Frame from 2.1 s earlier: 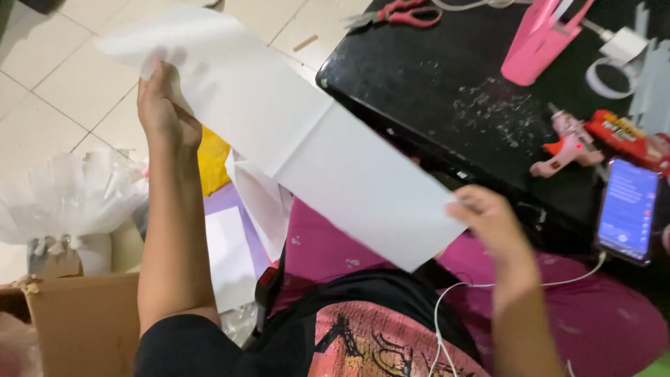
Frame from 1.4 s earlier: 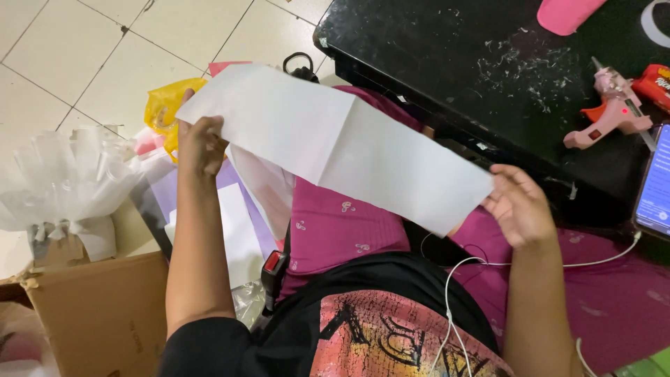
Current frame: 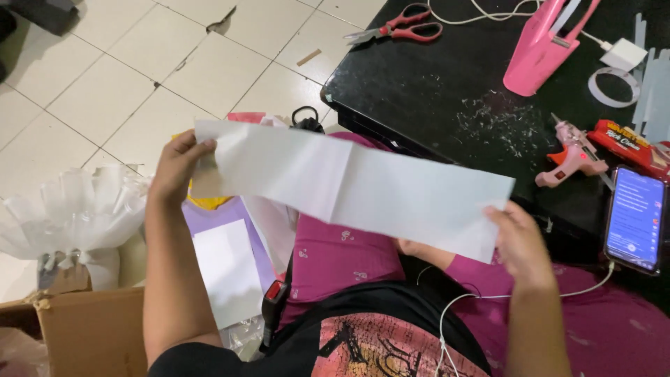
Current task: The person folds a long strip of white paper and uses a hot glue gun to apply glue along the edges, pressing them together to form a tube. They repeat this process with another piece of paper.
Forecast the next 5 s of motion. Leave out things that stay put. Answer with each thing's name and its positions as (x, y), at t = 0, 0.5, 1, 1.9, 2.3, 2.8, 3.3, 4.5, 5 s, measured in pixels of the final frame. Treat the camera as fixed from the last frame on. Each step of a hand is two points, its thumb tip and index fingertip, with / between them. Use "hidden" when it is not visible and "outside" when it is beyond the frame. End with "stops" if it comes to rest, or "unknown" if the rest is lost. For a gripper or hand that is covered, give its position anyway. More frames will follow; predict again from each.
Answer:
long white paper strip: (341, 183) (379, 200) (372, 203) (376, 214) (378, 213) (396, 219) (358, 207) (360, 220) (379, 218)
left hand: (209, 147)/(212, 134) (216, 152)/(220, 133) (205, 143)/(208, 136) (217, 161)/(215, 151) (203, 149)/(201, 143) (203, 170)/(199, 157) (167, 163)/(175, 156) (187, 161)/(184, 146) (197, 172)/(194, 160)
right hand: (492, 212)/(487, 201) (552, 232)/(556, 211) (555, 229)/(562, 212) (564, 227)/(573, 212) (596, 230)/(602, 235) unknown

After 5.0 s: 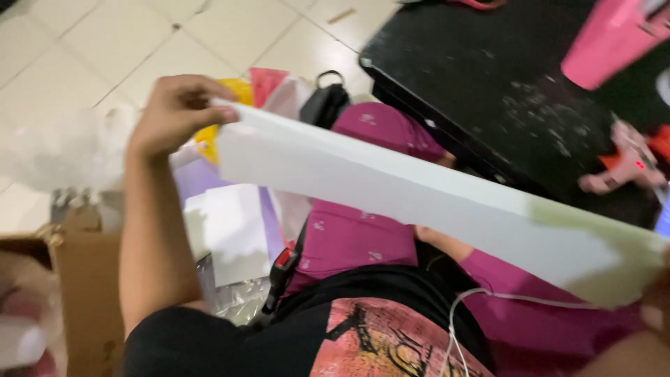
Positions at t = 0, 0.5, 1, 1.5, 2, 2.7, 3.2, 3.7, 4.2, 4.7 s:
long white paper strip: (422, 194) (408, 165) (400, 96) (399, 100) (420, 85) (428, 76) (427, 77) (428, 74) (419, 79) (416, 81)
pink hot glue gun: (631, 162) (631, 162) (631, 162) (631, 162) (631, 162) (628, 157) (615, 150) (603, 149) (644, 164) (635, 151)
left hand: (231, 115)/(228, 99) (227, 87)/(226, 74) (253, 16)/outside (549, 116)/(549, 107) (533, 113)/(552, 101) (540, 102)/(552, 94) (541, 102)/(555, 93) (542, 101)/(555, 94) (535, 109)/(551, 105) (532, 110)/(547, 110)

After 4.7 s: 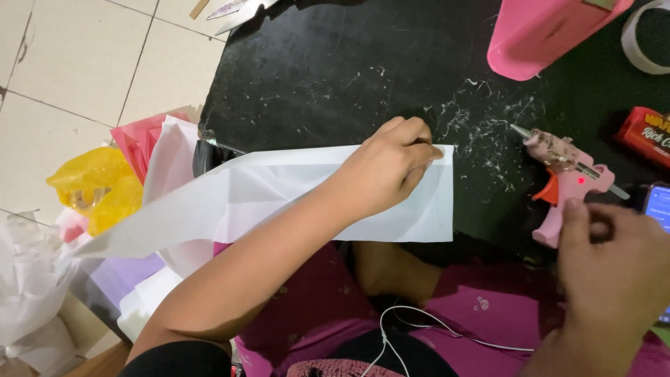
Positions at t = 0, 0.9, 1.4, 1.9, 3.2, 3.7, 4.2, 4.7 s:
pink hot glue gun: (569, 176) (569, 176) (569, 176) (569, 176) (622, 203) (581, 174) (565, 159) (568, 166)
left hand: (419, 163)/(437, 158) (422, 163)/(429, 156) (426, 163)/(429, 159) (423, 164)/(426, 158) (427, 176)/(434, 158) (416, 162)/(440, 156) (421, 168)/(439, 151) (421, 166)/(443, 157)
right hand: (580, 205)/(598, 212) (454, 191)/(444, 148) (457, 185)/(440, 151) (459, 184)/(446, 150) (614, 228)/(590, 202) (533, 187)/(533, 169) (563, 167)/(554, 201) (459, 163)/(476, 186)

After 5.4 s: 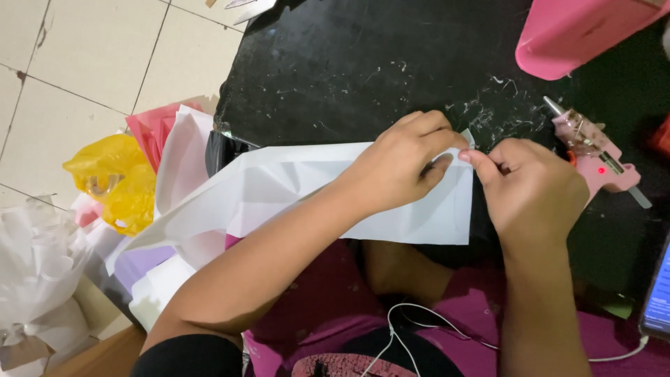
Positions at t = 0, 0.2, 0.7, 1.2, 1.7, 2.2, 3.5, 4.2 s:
pink hot glue gun: (593, 161) (593, 161) (589, 164) (577, 179) (608, 203) (542, 192) (611, 183) (611, 183)
left hand: (441, 159)/(463, 147) (442, 160)/(462, 148) (433, 160)/(459, 145) (434, 155)/(458, 144) (432, 157)/(451, 151) (435, 154)/(456, 144) (437, 163)/(461, 130) (433, 159)/(454, 132)
right hand: (471, 155)/(496, 172) (472, 155)/(499, 172) (557, 187)/(592, 207) (569, 234)/(577, 188) (600, 218)/(574, 178) (524, 202)/(536, 198) (442, 191)/(463, 147) (445, 181)/(476, 141)

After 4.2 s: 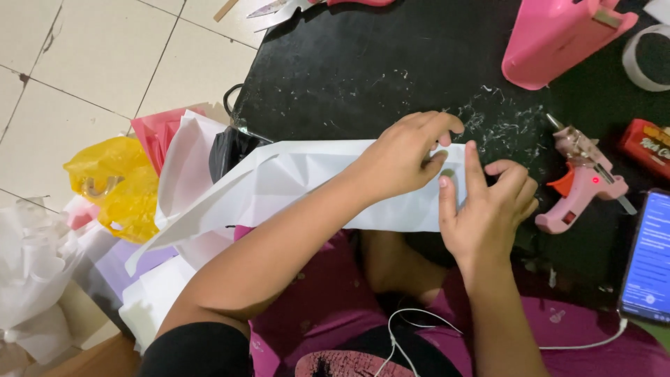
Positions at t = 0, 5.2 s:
long white paper strip: (266, 182) (434, 62)
left hand: (435, 157)/(455, 131) (486, 264)/(486, 241)
right hand: (444, 179)/(473, 145) (620, 265)/(621, 271)

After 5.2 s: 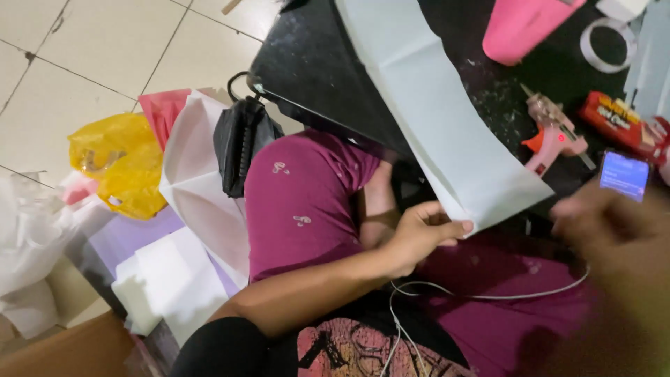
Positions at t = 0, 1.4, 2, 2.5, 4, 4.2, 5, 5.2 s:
long white paper strip: (424, 68) (402, 132) (371, 122) (321, 139) (264, 117) (275, 114) (263, 115) (267, 105)
pink hot glue gun: (554, 133) (554, 133) (554, 133) (554, 133) (554, 133) (554, 133) (554, 133) (529, 148)
left hand: (466, 230)/(465, 215) (245, 48)/(230, 24) (164, 71)/(165, 65) (143, 137)/(139, 129) (109, 146)/(74, 133) (220, 113)/(192, 72) (422, 147)/(430, 125) (417, 154)/(432, 149)
right hand: (564, 210)/(566, 216) (540, 268)/(524, 257) (541, 235)/(535, 227) (492, 207)/(492, 202) (431, 140)/(444, 134) (434, 141)/(470, 119) (516, 176)/(532, 194) (512, 179)/(524, 193)

